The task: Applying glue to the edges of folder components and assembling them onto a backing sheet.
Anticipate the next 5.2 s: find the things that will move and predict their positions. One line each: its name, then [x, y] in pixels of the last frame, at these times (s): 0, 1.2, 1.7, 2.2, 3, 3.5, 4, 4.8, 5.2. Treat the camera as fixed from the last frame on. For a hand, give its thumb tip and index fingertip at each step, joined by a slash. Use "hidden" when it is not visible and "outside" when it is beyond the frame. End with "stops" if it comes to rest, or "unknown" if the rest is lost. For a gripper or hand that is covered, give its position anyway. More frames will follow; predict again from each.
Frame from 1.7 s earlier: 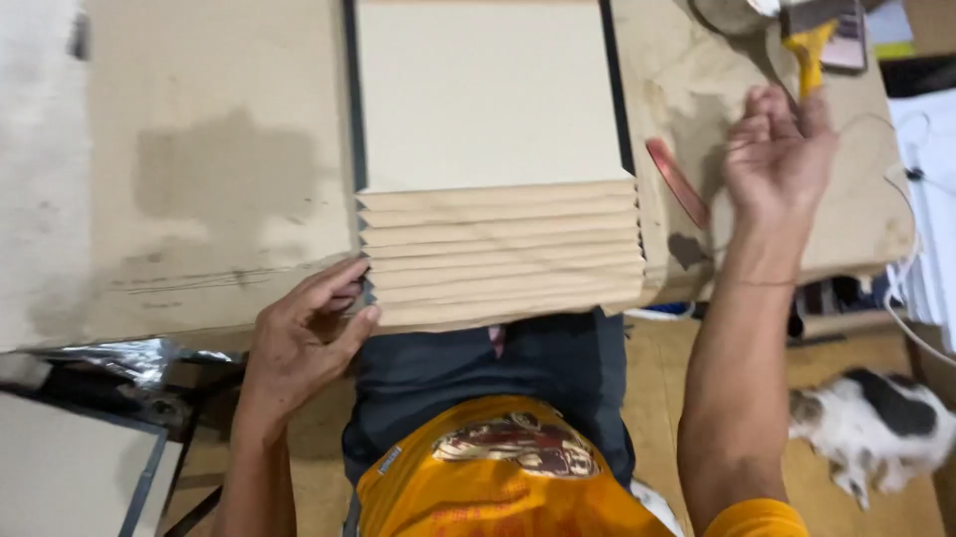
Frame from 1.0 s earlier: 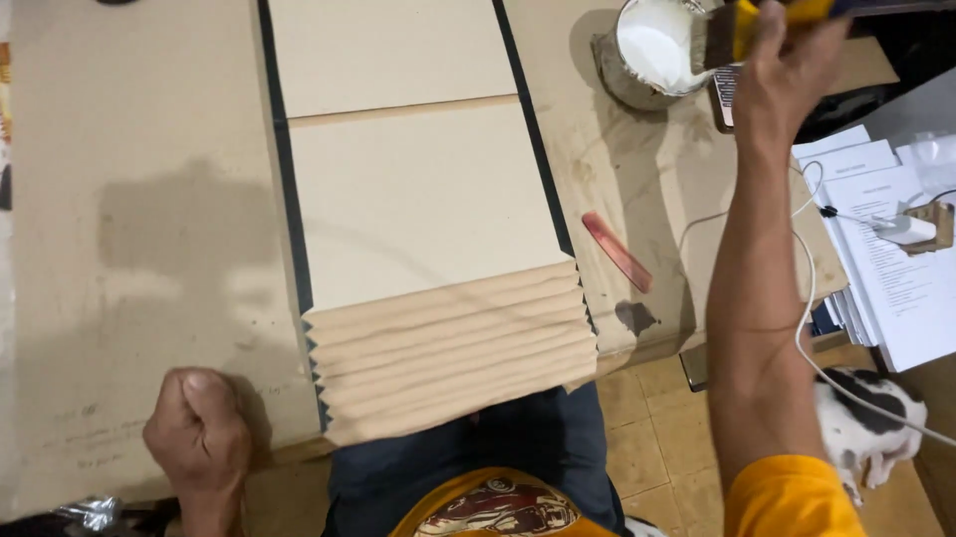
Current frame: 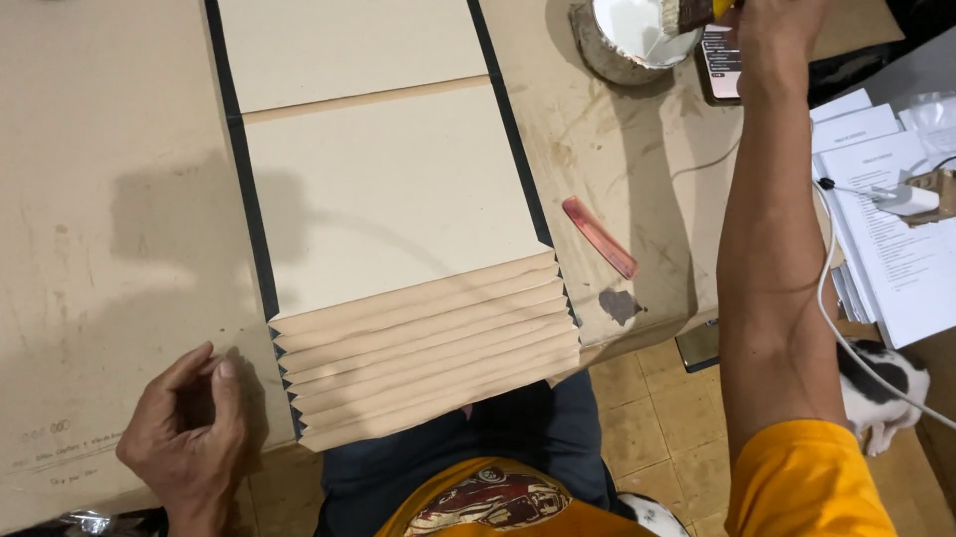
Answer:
yellow and blue glue brush: hidden [701, 163] [656, 249] [612, 266] [562, 307] [529, 333] [596, 309] [442, 301] [458, 300]
red plastic folding tool: [599, 237] [587, 246] [630, 255] [681, 267] stops
left hand: [224, 363]/[204, 346] [686, 321]/[648, 251] [604, 492]/[573, 474] [371, 245]/[373, 223] [377, 258]/[368, 219] [379, 274]/[378, 216] [364, 264]/[360, 206] [366, 277]/[357, 201] [361, 279]/[353, 193]

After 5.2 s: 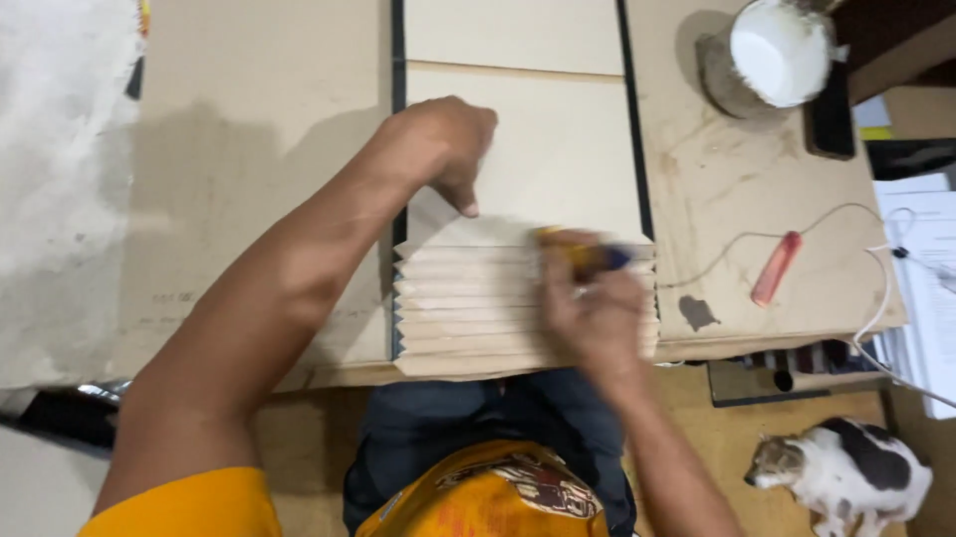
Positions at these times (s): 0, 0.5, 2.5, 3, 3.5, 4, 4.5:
yellow and blue glue brush: [571, 251] [708, 265] [779, 44] [806, 71] [785, 213] [753, 346] [405, 381]
left hand: [470, 219]/[475, 143] [469, 215]/[463, 154] [464, 215]/[458, 162] [461, 213]/[457, 161] [469, 213]/[459, 152] stops
right hand: [559, 253]/[560, 250] [669, 255]/[672, 257] [812, 28]/[828, 37] [846, 33]/[867, 63] [752, 211]/[760, 222] [702, 334]/[719, 329] [399, 380]/[399, 363]

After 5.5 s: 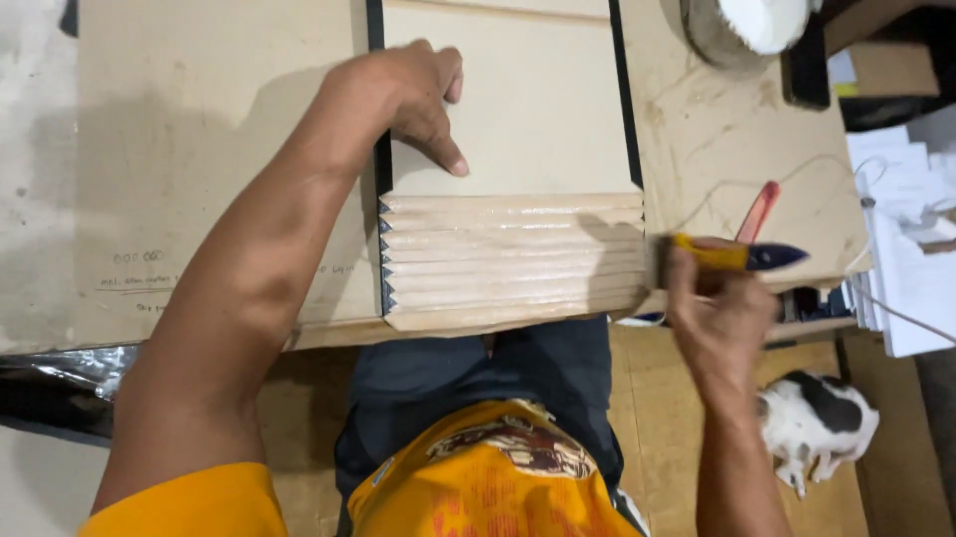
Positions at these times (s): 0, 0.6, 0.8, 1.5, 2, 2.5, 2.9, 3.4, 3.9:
yellow and blue glue brush: [717, 257] [752, 262] [717, 227] [585, 200] [685, 331] [406, 395] [505, 384] [420, 406] [400, 371]
right hand: [672, 255]/[680, 248] [698, 256]/[703, 248] [679, 220]/[685, 212] [567, 206]/[573, 194] [657, 315]/[672, 306] [395, 382]/[393, 361] [499, 374]/[492, 354] [410, 386]/[407, 364] [387, 374]/[386, 350]

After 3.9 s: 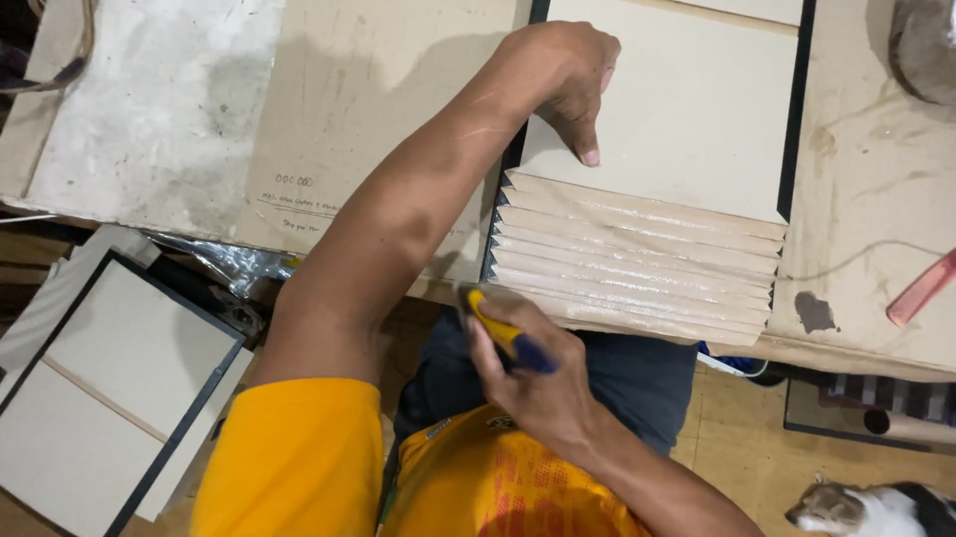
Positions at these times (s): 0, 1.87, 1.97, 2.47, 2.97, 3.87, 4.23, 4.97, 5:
yellow and blue glue brush: [500, 328] [925, 347] [848, 321] [917, 258] [586, 183] outside stops
black-edged folder cover board: [668, 78] [668, 78] [668, 78] [668, 78] [668, 78] [704, 15] [697, 19] [680, 4] [678, 6]
left hand: [592, 170]/[593, 95] [598, 160]/[592, 90] [594, 160]/[590, 91] [585, 166]/[566, 100] [582, 142]/[564, 102] [534, 124]/[510, 87] [556, 111]/[524, 71] [500, 90]/[476, 39] [499, 91]/[477, 40]
right hand: [481, 330]/[487, 308] [844, 312]/[856, 306] [806, 309]/[820, 300] [845, 237]/[846, 251] [577, 182]/[578, 171] [790, 175]/[796, 167] [808, 175]/[816, 163] [751, 209]/[733, 204] [748, 212]/[731, 206]

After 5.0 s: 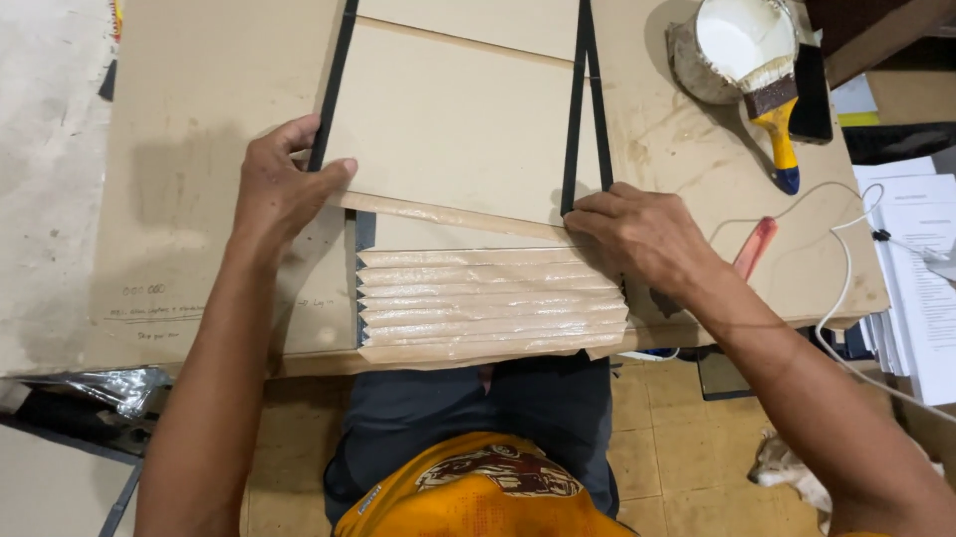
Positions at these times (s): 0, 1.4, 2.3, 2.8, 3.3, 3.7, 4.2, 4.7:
black-edged folder cover board: [460, 82] [507, 73] [493, 65] [493, 65] [493, 65] [493, 65] [493, 65] [503, 52]
left hand: [344, 168]/[315, 126] [392, 203]/[390, 224] [336, 345]/[343, 335] [379, 388]/[380, 384] [389, 425]/[394, 411] [379, 409]/[396, 402] [314, 235]/[334, 248] [394, 130]/[351, 99]
right hand: [586, 230]/[572, 228] [615, 155]/[635, 124] [562, 234]/[553, 223] [397, 389]/[374, 384] [416, 403]/[407, 410] [424, 421]/[423, 432] [590, 370]/[568, 372] [627, 128]/[655, 114]

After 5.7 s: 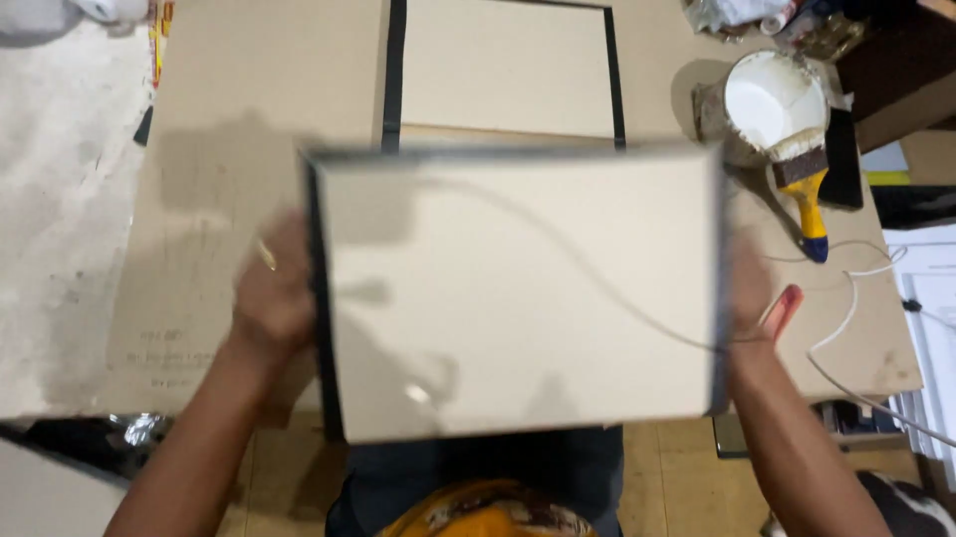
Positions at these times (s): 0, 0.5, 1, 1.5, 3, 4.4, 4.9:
red plastic folding tool: [780, 313] [780, 313] [745, 300] [563, 265] hidden hidden hidden
black-edged folder cover board: [515, 291] [500, 99] [491, 101] stops
left hand: [345, 263]/[352, 240] [401, 179]/[351, 178] [522, 260]/[539, 211] [536, 238]/[536, 204] [501, 250]/[506, 200] [398, 250]/[408, 200] [380, 243]/[405, 196]
right hand: [694, 235]/[683, 240] [647, 184]/[646, 174] [740, 312]/[746, 284] [582, 279]/[575, 263] [550, 270]/[540, 250] [517, 244]/[518, 229] [445, 283]/[435, 244]

